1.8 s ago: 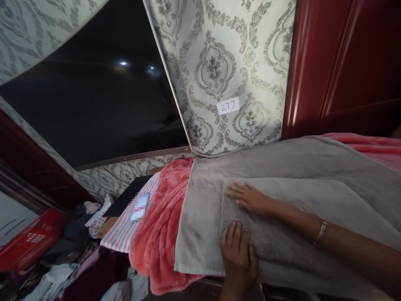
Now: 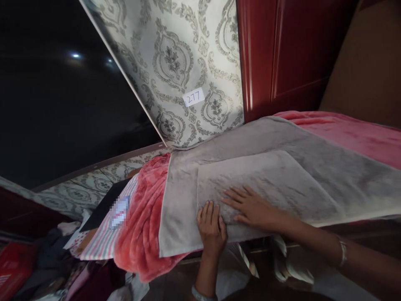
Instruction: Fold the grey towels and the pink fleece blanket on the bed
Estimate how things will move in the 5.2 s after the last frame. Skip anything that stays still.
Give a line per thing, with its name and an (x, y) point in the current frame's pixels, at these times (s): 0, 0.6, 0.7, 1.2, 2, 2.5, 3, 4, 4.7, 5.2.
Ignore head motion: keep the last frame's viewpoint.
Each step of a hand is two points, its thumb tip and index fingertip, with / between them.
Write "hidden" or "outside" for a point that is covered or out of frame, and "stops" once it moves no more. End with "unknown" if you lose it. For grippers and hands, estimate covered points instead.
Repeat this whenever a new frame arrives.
small grey towel: (254, 186) (254, 186) (254, 186) (254, 186) (254, 186) (254, 186) (254, 186) (254, 186) (254, 186) (260, 202)
left hand: (217, 217)/(219, 205) (217, 215)/(219, 205) (218, 214)/(220, 203) (233, 217)/(235, 200) (211, 222)/(210, 208) (212, 223)/(210, 210) (210, 224)/(210, 211) (208, 221)/(207, 208) (243, 231)/(242, 222) (221, 214)/(219, 205)
right hand: (233, 212)/(222, 196) (307, 175)/(306, 160) (283, 190)/(275, 173) (286, 214)/(280, 190) (213, 220)/(203, 205) (238, 184)/(232, 173) (217, 177)/(214, 169) (308, 197)/(302, 175) (314, 211)/(292, 192) (327, 244)/(310, 228)

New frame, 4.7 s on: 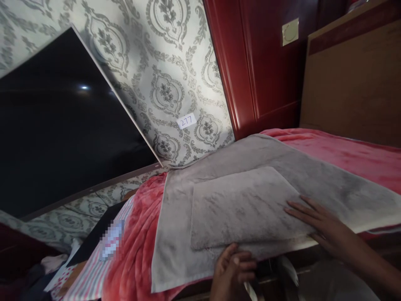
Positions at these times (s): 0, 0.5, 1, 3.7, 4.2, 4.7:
small grey towel: (243, 206) (253, 222) (260, 237) hidden hidden hidden
left hand: (237, 256)/(238, 246) (216, 237)/(214, 227) (215, 246)/(211, 238) unknown
right hand: (309, 229)/(284, 210) (323, 266)/(304, 248) (296, 238)/(285, 236) unknown

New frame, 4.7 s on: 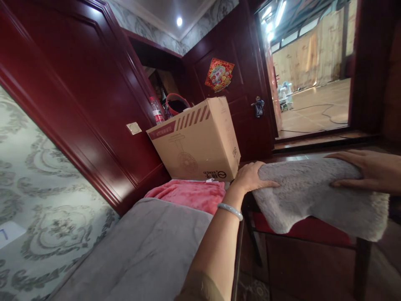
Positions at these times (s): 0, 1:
left hand: (281, 184)/(268, 167) outside/(145, 292)
right hand: (330, 182)/(323, 157) (235, 264)/(224, 250)

